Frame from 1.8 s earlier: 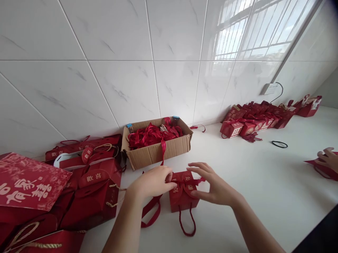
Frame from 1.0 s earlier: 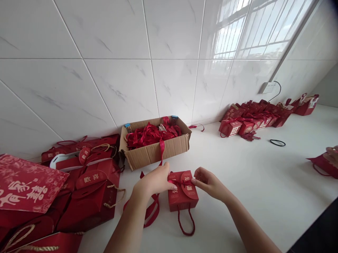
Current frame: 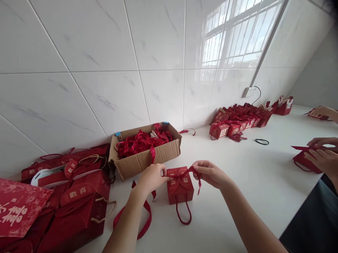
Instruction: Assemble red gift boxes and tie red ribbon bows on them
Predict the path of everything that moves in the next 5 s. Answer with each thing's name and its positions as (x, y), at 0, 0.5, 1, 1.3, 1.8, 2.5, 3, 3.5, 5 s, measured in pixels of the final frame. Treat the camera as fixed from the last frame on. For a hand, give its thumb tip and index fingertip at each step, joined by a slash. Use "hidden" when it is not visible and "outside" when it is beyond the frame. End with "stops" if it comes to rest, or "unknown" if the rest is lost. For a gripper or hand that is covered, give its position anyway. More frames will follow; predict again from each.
small red gift box with red cord handle: (180, 186) (180, 179) (178, 171) (181, 169) (188, 169) (185, 169) (177, 171) (176, 172) (177, 174)
red satin ribbon: (187, 171) (177, 160) (174, 158) (178, 156) (190, 158) (181, 153) (171, 153) (171, 148) (174, 156)
left hand: (172, 177)/(164, 179) (175, 158)/(176, 161) (172, 160)/(171, 160) (177, 166)/(175, 166) (179, 160)/(176, 164) (175, 152)/(169, 160) (173, 147)/(168, 149) (170, 145)/(162, 132) (176, 160)/(175, 161)
right hand: (194, 166)/(195, 172) (178, 159)/(175, 157) (174, 157)/(174, 161) (178, 155)/(176, 157) (192, 156)/(192, 162) (183, 157)/(181, 159) (177, 160)/(173, 160) (175, 158)/(174, 163) (179, 160)/(174, 157)

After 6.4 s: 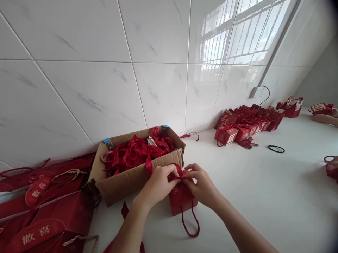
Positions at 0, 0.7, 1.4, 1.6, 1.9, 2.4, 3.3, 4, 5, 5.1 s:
small red gift box with red cord handle: (183, 196) (185, 189) (181, 202) (182, 204) (180, 205) (180, 204) (180, 202) (181, 204) stops
red satin ribbon: (181, 176) (180, 169) (183, 181) (182, 182) (184, 186) (180, 188) (176, 196) (177, 195) (182, 187) (182, 187)
left hand: (179, 178)/(179, 181) (180, 173)/(178, 174) (179, 183)/(181, 186) (177, 184)/(179, 188) (178, 185)/(180, 188) (173, 186)/(176, 190) (174, 176)/(175, 183) (178, 189)/(176, 192) (181, 181)/(175, 187) (181, 182)/(173, 187)
right hand: (186, 179)/(179, 183) (183, 171)/(182, 177) (195, 181)/(184, 170) (191, 184)/(185, 186) (189, 184)/(200, 196) (192, 189)/(177, 183) (190, 193)/(172, 199) (189, 192)/(173, 197) (190, 182)/(190, 182) (190, 182)/(191, 181)

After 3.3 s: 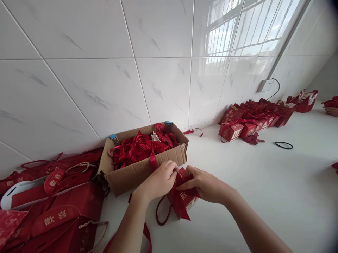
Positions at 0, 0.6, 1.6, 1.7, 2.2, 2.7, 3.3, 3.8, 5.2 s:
red satin ribbon: (178, 188) (178, 187) (184, 180) (184, 180) (183, 178) (180, 177) (182, 176) (183, 177) (177, 183)
left hand: (177, 170)/(178, 176) (180, 182)/(179, 185) (183, 175)/(178, 180) (184, 176)/(176, 180) (186, 176)/(176, 179) (183, 177)/(170, 184) (187, 181)/(168, 187) (188, 184)/(168, 189) (173, 196)/(177, 193)
right hand: (193, 186)/(175, 191) (192, 185)/(176, 190) (193, 176)/(192, 175) (193, 176)/(193, 175) (192, 174)/(193, 173) (191, 175)/(192, 173) (194, 169)/(199, 169) (198, 168)/(206, 167) (182, 189)/(180, 191)

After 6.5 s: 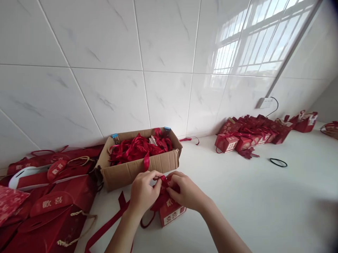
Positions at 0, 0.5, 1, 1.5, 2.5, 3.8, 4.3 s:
small red gift box with red cord handle: (171, 207) (167, 205) (188, 205) (214, 147) stops
red satin ribbon: (164, 183) (162, 182) (182, 188) (214, 140) stops
right hand: (171, 190)/(173, 193) (170, 190)/(174, 191) (197, 210)/(191, 187) (180, 201)/(183, 183) outside/(196, 231) outside outside

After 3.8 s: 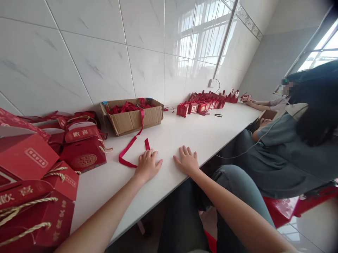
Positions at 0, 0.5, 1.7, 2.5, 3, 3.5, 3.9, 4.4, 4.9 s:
long red satin ribbon: (121, 156) (121, 156) (120, 161) (169, 154) (177, 160) (178, 166) (181, 168) (183, 169) (184, 169)
red gift box with rounded flaps: (24, 160) (24, 160) (24, 160) (24, 160) (13, 163) (158, 138) stops
left hand: (161, 159)/(159, 153) (161, 161)/(159, 156) (151, 157)/(149, 158) (165, 161)/(165, 163) (29, 161)/outside (161, 142)/(148, 124) (158, 141)/(152, 126) stops
right hand: (174, 156)/(180, 147) (173, 156)/(180, 148) (170, 153)/(173, 149) (179, 122)/(181, 124) (184, 128)/(184, 124) (177, 124)/(179, 128) (177, 120)/(180, 126) (174, 122)/(177, 126) (175, 122)/(179, 126)

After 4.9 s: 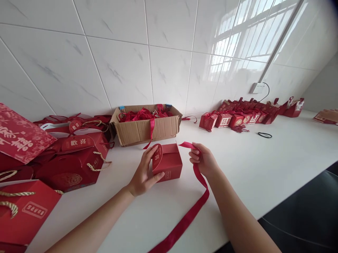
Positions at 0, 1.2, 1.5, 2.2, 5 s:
long red satin ribbon: (199, 205) (201, 200) (201, 198) (201, 198) (210, 166)
red gift box with rounded flaps: (167, 162) (168, 163) (169, 163) (170, 166) (172, 152)
left hand: (163, 172)/(157, 146) (162, 173)/(159, 148) (163, 175)/(160, 149) (164, 175)/(160, 148) (159, 139)/(162, 136)
right hand: (192, 144)/(198, 150) (192, 145)/(200, 153) (189, 145)/(194, 153) (190, 145)/(194, 152) (183, 121)/(182, 122)

